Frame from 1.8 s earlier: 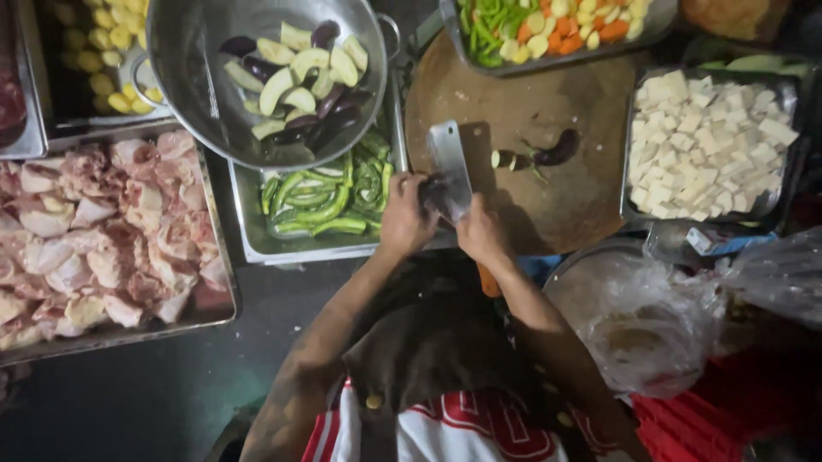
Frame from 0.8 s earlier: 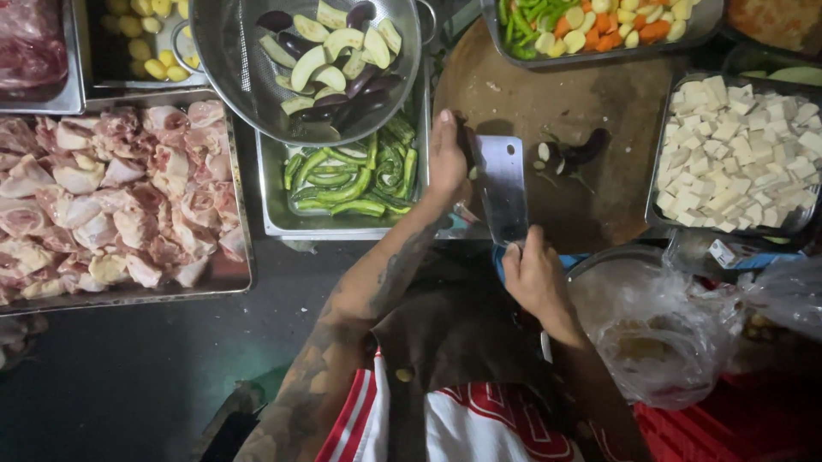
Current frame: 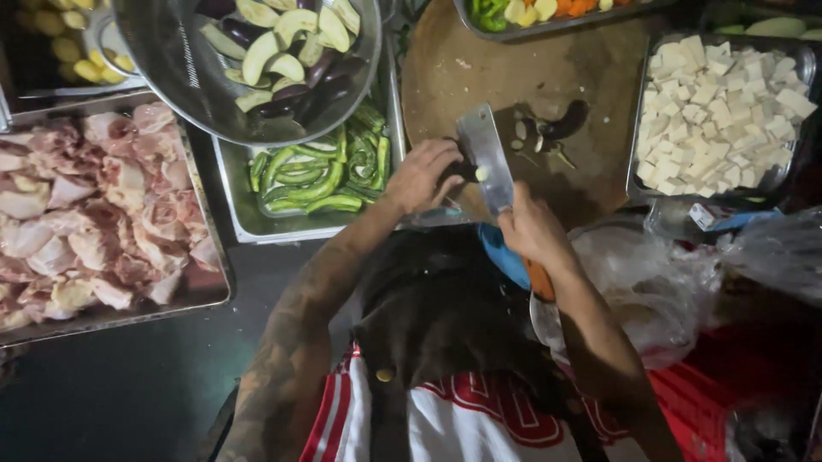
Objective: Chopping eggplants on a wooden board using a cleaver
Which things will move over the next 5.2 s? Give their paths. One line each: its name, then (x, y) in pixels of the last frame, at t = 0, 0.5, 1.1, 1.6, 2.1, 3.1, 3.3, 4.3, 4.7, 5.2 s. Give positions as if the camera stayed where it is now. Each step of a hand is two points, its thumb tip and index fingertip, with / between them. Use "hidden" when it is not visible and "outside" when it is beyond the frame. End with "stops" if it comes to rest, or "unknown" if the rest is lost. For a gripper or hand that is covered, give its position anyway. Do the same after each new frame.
steel cleaver with orange handle: (491, 172) (471, 147) (563, 151) (540, 215) (501, 210) (500, 178) (478, 157) (503, 166) (499, 168) (524, 171)
small purple eggplant: (460, 164) (455, 160) (472, 137) (349, 72) hidden hidden hidden hidden hidden hidden
curved purple eggplant: (566, 123) (566, 123) (566, 123) (566, 123) (568, 104) (454, 141) (451, 139) (399, 157) (411, 146) (427, 131)
left hand: (463, 178)/(463, 156) (459, 165)/(457, 146) (462, 119)/(456, 103) (371, 101)/(358, 82) (566, 121)/(578, 91) (459, 146)/(448, 130) (458, 147)/(452, 127) (382, 126)/(390, 127) (110, 230)/(130, 228) (398, 97)/(427, 108)
right hand: (503, 213)/(513, 195) (473, 192)/(489, 174) (545, 205)/(559, 177) (533, 259)/(533, 247) (509, 242)/(504, 238) (510, 222)/(521, 203) (481, 200)/(500, 176) (512, 215)/(523, 200) (514, 209)/(518, 197) (536, 219)/(539, 216)

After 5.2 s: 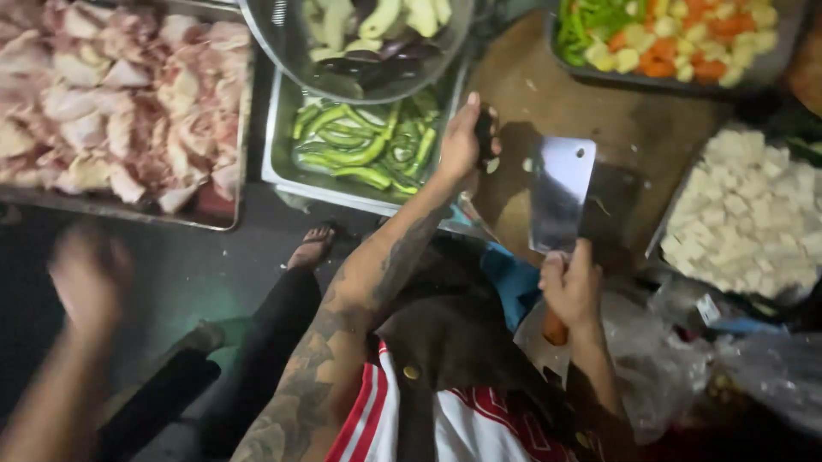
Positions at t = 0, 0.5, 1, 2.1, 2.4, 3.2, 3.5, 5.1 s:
steel cleaver with orange handle: (560, 207) (556, 212) (546, 212) (580, 181) (620, 224) (572, 285) (579, 253) hidden
curved purple eggplant: (485, 135) (525, 142) (522, 190) (516, 185) (523, 195) (437, 57) hidden hidden
eggplant stem and end scraps: (577, 178) (577, 178) (577, 178) (577, 178) (577, 178) (577, 178) (590, 194) (461, 361)
left hand: (471, 95)/(493, 115) (509, 93)/(536, 132) (494, 173)/(497, 162) (516, 211)/(512, 182) (519, 229)/(523, 189) (487, 96)/(477, 45) (576, 205)/(626, 152) (453, 333)/(459, 324)
right hand: (556, 255)/(560, 253) (551, 264)/(565, 257) (545, 255)/(556, 248) (553, 229)/(566, 224) (590, 268)/(598, 255) (536, 300)/(536, 308) (558, 267)/(551, 278) unknown

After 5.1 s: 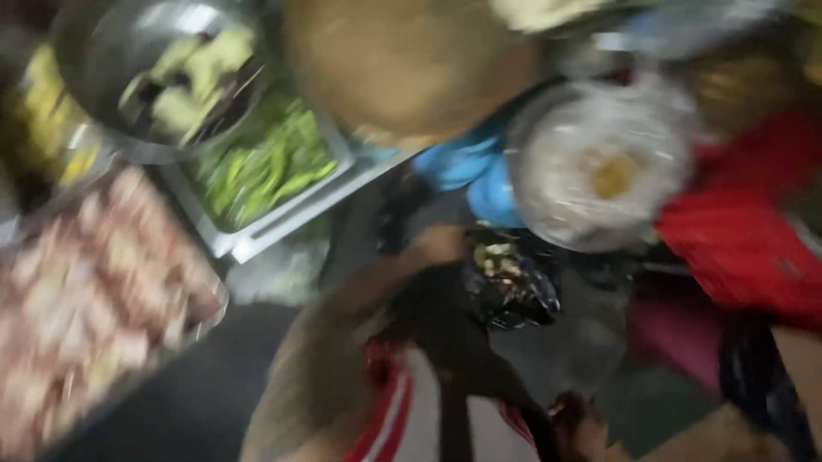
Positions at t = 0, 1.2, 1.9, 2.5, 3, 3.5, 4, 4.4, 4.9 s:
left hand: (470, 248)/(470, 239) (511, 134)/(491, 122) outside unknown

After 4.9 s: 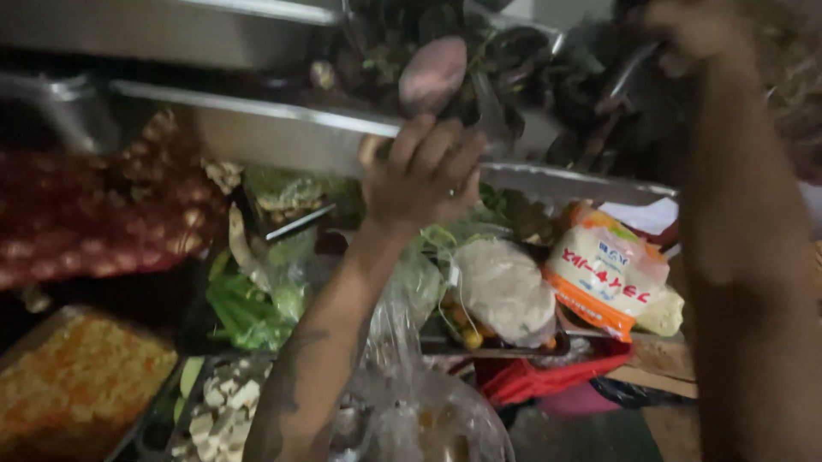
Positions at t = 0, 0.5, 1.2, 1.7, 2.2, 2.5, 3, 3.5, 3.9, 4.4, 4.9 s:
pair of purple eggplants: (638, 26) (456, 301) outside outside stops
left hand: (476, 168)/(478, 136) (454, 369)/(429, 347) outside outside outside outside outside outside outside outside outside

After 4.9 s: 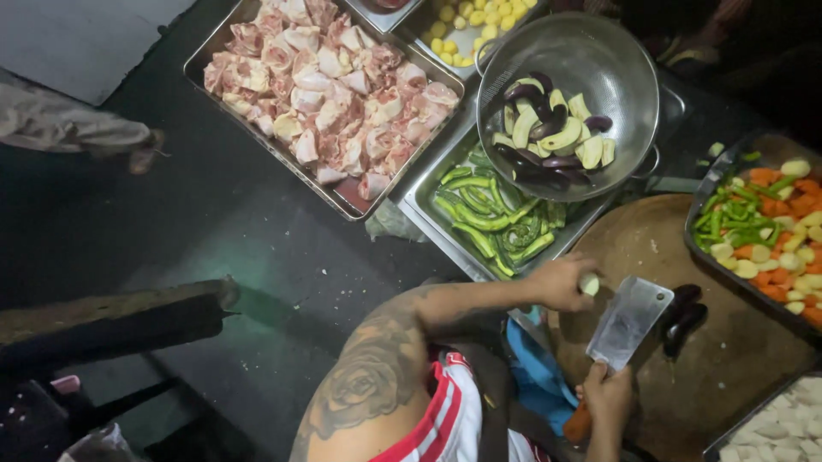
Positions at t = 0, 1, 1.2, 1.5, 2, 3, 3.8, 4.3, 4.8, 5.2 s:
steel cleaver with orange handle: (624, 331) (629, 336) (642, 348) (627, 345) (618, 330) (616, 323) (610, 307) (637, 314) (637, 314) (644, 315)
left hand: (595, 305)/(604, 274) (582, 294)/(591, 267) (582, 309)/(594, 288) (580, 305)/(592, 286) (589, 300)/(601, 285) (605, 306)/(599, 291) (594, 308)/(603, 291) (592, 288)/(603, 277) (583, 279)/(588, 268) (585, 291)/(592, 278)
right hand: (602, 364)/(603, 370) (608, 371)/(607, 374) (616, 385)/(616, 390) (609, 396)/(609, 399) (606, 386)/(613, 383) (599, 372)/(607, 365) (591, 347)/(602, 341) (622, 351)/(635, 340) (621, 353)/(634, 345) (627, 354)/(644, 349)

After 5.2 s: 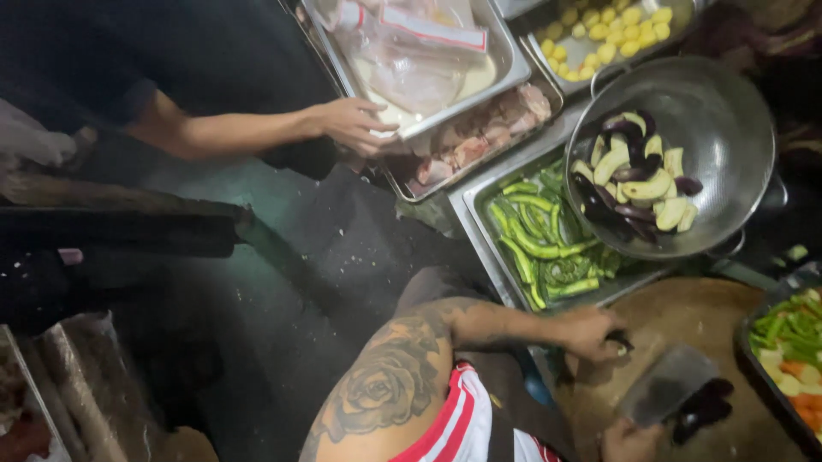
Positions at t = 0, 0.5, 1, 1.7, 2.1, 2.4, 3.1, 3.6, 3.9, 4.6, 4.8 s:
steel cleaver with orange handle: (663, 390) outside (649, 413) (635, 408) (653, 398) outside (672, 446) (669, 459) outside outside outside
slender purple eggplant: (618, 340) (624, 461) (626, 366) (627, 365) (632, 364) (647, 381) (606, 249) hidden hidden hidden hidden
left hand: (619, 351)/(629, 340) outside (616, 379)/(625, 371) (626, 378)/(638, 364) (626, 382)/(639, 361) (638, 367)/(650, 366) (614, 258)/(626, 238) (710, 174)/(696, 150) (674, 319)/(695, 303) (662, 393)/(674, 383) (662, 393)/(673, 384)
right hand: (631, 421)/(649, 422) outside (616, 445)/(630, 445) (616, 447)/(626, 449) (624, 429)/(633, 430) outside (622, 457)/(632, 457) outside outside outside outside

